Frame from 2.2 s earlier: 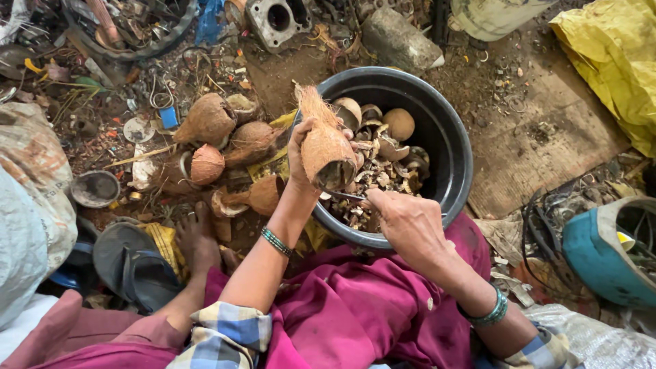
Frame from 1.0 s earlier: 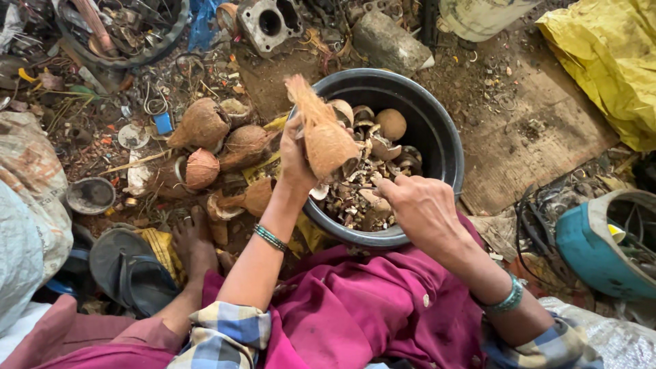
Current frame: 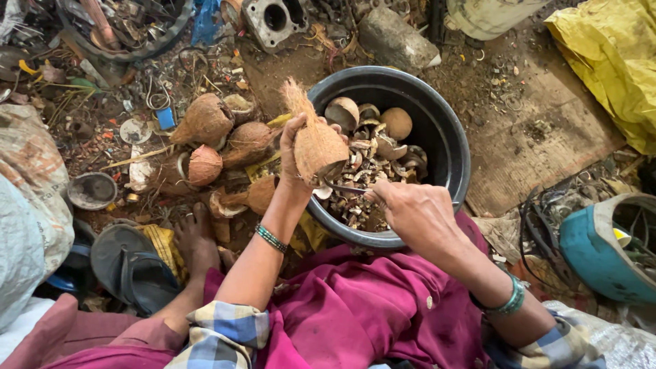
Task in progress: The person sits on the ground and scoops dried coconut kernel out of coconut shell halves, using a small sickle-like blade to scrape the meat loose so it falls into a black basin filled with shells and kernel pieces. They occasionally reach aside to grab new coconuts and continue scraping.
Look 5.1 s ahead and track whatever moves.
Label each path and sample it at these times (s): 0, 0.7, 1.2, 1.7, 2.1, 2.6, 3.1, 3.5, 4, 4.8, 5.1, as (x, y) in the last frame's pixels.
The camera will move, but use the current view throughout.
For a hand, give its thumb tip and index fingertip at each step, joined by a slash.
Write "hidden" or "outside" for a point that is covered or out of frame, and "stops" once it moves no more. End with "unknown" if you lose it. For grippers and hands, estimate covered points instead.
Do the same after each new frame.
brown coconut shell with fibrous tuft: (317, 145) (321, 145) (335, 149) (314, 147) (321, 152) (322, 144) (326, 137) (316, 140) (310, 142) (313, 141) (320, 140)
small curved metal sickle blade: (348, 189) (345, 190) (369, 183) (352, 190) (335, 196) (346, 184) (356, 164) (359, 189) (345, 196) (327, 182) (346, 178)
left hand: (300, 114)/(321, 121) (309, 117)/(333, 126) (332, 123)/(335, 123) (298, 115)/(323, 126) (308, 123)/(332, 129) (300, 119)/(328, 121) (307, 114)/(331, 114) (294, 113)/(318, 111) (289, 115)/(310, 105) (285, 116)/(303, 108) (293, 112)/(315, 102)
right hand: (379, 197)/(376, 194) (377, 202)/(376, 200) (389, 187)/(395, 191) (381, 205)/(374, 199) (365, 201)/(364, 191) (355, 193)/(356, 191) (368, 175)/(364, 195) (385, 206)/(377, 191) (370, 211)/(362, 197) (340, 192)/(339, 194) (369, 196)/(360, 186)

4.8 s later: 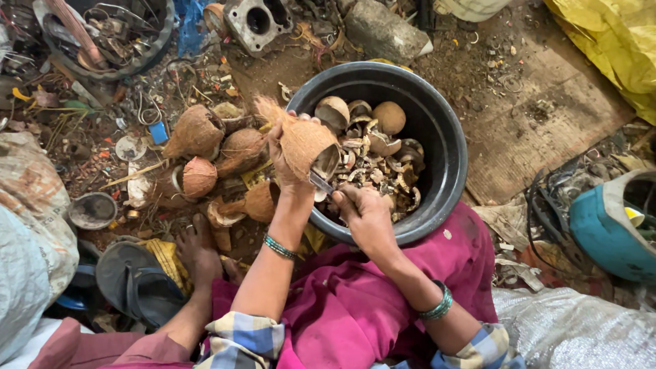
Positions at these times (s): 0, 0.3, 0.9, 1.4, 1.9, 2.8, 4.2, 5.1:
small curved metal sickle blade: (323, 184) (341, 180) (351, 196) (343, 200) (347, 197) (353, 192) (342, 195) (340, 189)
left hand: (275, 121)/(292, 111) (282, 117)/(304, 104) (270, 115)/(312, 103) (287, 116)/(308, 122) (283, 113)/(310, 117) (286, 118)/(317, 118) (283, 115)/(313, 118) (285, 118)/(312, 120)
right hand: (336, 194)/(336, 196) (366, 196)/(356, 187) (398, 216)/(379, 195) (378, 216)/(375, 207) (358, 197)/(357, 190) (392, 208)/(377, 196) (375, 213)/(365, 194) (364, 204)/(363, 195)

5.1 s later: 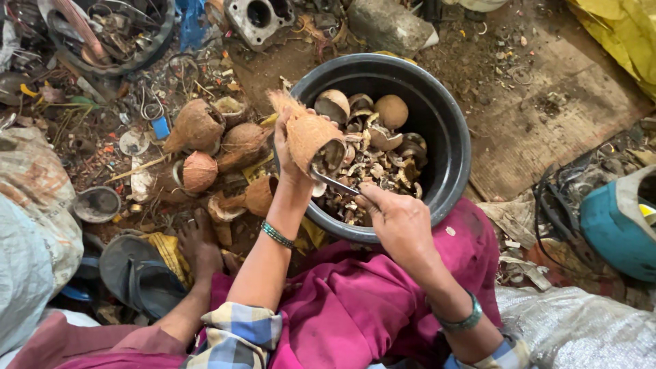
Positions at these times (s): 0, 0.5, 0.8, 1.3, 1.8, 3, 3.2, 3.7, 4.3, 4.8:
brown coconut shell with fibrous tuft: (312, 139) (321, 136) (313, 134) (318, 142) (312, 144) (321, 145) (314, 142) (317, 146) (312, 140) (328, 139)
small curved metal sickle blade: (337, 184) (364, 169) (351, 186) (346, 191) (332, 193) (348, 175) (341, 191) (338, 195) (325, 184) (344, 185)
left hand: (284, 112)/(310, 114) (288, 107)/(312, 103) (281, 105)/(317, 100) (297, 107)/(323, 101) (299, 111)/(322, 104) (305, 120)/(326, 108) (299, 113)/(325, 103) (303, 115)/(327, 104) (296, 119)/(315, 110) (307, 114)/(323, 113)
right hand: (361, 200)/(362, 190) (383, 180)/(384, 179) (386, 206)/(376, 192) (388, 204)/(370, 188) (370, 207)/(358, 193) (368, 193)/(364, 190) (373, 208)/(366, 191) (374, 211)/(364, 197) (351, 200)/(348, 199) (379, 207)/(364, 195)

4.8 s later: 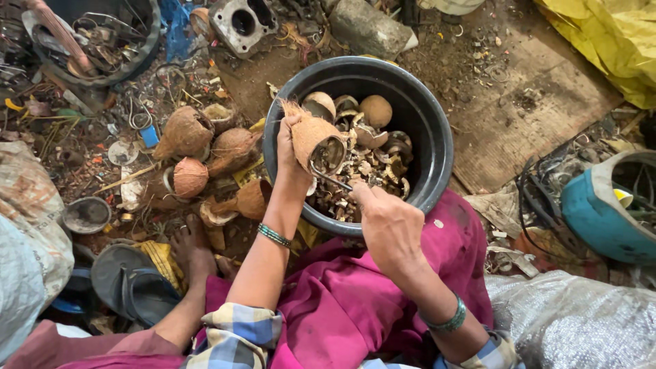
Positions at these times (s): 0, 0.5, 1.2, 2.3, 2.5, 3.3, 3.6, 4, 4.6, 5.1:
brown coconut shell with fibrous tuft: (316, 139) (318, 144) (319, 142) (323, 140) (323, 130) (301, 134) (305, 137) (328, 140) (337, 143) (323, 133)
small curved metal sickle blade: (333, 180) (363, 181) (347, 176) (351, 175) (351, 165) (367, 155) (351, 170) (359, 176) (367, 175) (358, 169)
left hand: (295, 116)/(310, 114) (300, 113)/(315, 114) (303, 115)/(305, 112) (300, 108)/(298, 105) (299, 98)/(298, 93) (274, 99)/(295, 98) (280, 102)/(303, 105) (291, 103)/(301, 89) (315, 103)/(309, 92) (303, 88)/(304, 83)
right hand: (368, 200)/(353, 189) (392, 193)/(389, 192) (361, 192)/(357, 183) (351, 181)/(353, 179) (353, 173)/(353, 171) (381, 174)/(384, 168) (370, 185)/(372, 177) (352, 178)/(354, 177) (362, 180)/(368, 179) (366, 180)/(368, 183)

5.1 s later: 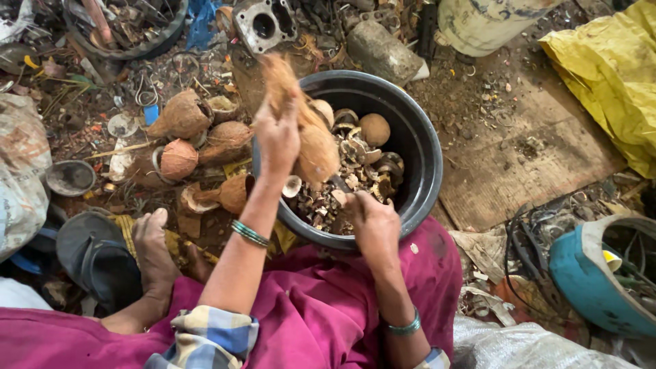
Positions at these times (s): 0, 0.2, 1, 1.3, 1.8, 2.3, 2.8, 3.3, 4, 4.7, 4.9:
brown coconut shell with fibrous tuft: (310, 141) (301, 139) (274, 143) (276, 151) (280, 155) (287, 166) (289, 150) (277, 158) (290, 162) (278, 153) (280, 154)
small curved metal sickle blade: (340, 184) (335, 184) (309, 195) (300, 201) (298, 200) (304, 206) (334, 181) (294, 201) (307, 205) (298, 196) (294, 197)
left hand: (296, 94)/(300, 90) (269, 87)/(282, 90) (258, 97)/(280, 107) (263, 103)/(286, 115) (270, 108)/(292, 120) (275, 116)/(288, 127) (267, 108)/(283, 116) (265, 115)/(286, 128) (273, 114)/(288, 124) (265, 107)/(285, 121) (269, 108)/(290, 122)
right hand: (346, 197)/(349, 201) (347, 198)/(351, 199) (356, 213)/(333, 190) (332, 217)/(324, 201) (331, 216)/(323, 200) (338, 217)/(334, 218) (353, 199)/(350, 200) (317, 210)/(324, 214) (331, 219)/(324, 220) (315, 208)/(325, 214) (316, 210)/(318, 215)

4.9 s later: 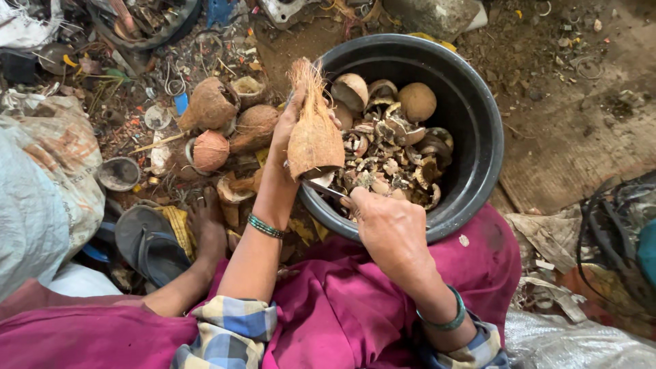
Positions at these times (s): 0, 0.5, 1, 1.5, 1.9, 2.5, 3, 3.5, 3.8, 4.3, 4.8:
brown coconut shell with fibrous tuft: (314, 136) (328, 134) (323, 119) (323, 123) (339, 130) (338, 129) (329, 117) (299, 114) (299, 126) (316, 129) (323, 127)
small curved metal sickle blade: (328, 190) (337, 186) (340, 179) (328, 176) (341, 174) (360, 170) (358, 160) (364, 161) (339, 176) (331, 190) (342, 191)
left hand: (298, 86)/(322, 100) (308, 82)/(326, 88) (300, 76)/(326, 86) (302, 72)/(328, 81) (313, 75)/(335, 75) (307, 76)/(318, 70) (282, 79)/(293, 73) (246, 85)/(274, 77) (264, 86)/(292, 86) (280, 85)/(311, 90) (288, 80)/(317, 85)
right hand: (353, 203)/(356, 208) (356, 200)/(362, 203) (360, 194)/(372, 198) (349, 191)/(356, 189) (362, 194)/(364, 194) (373, 184)/(370, 186) (371, 177)/(368, 179) (376, 180)/(385, 186) (354, 194)/(367, 201) (348, 208)/(358, 213) (366, 203)/(362, 201)

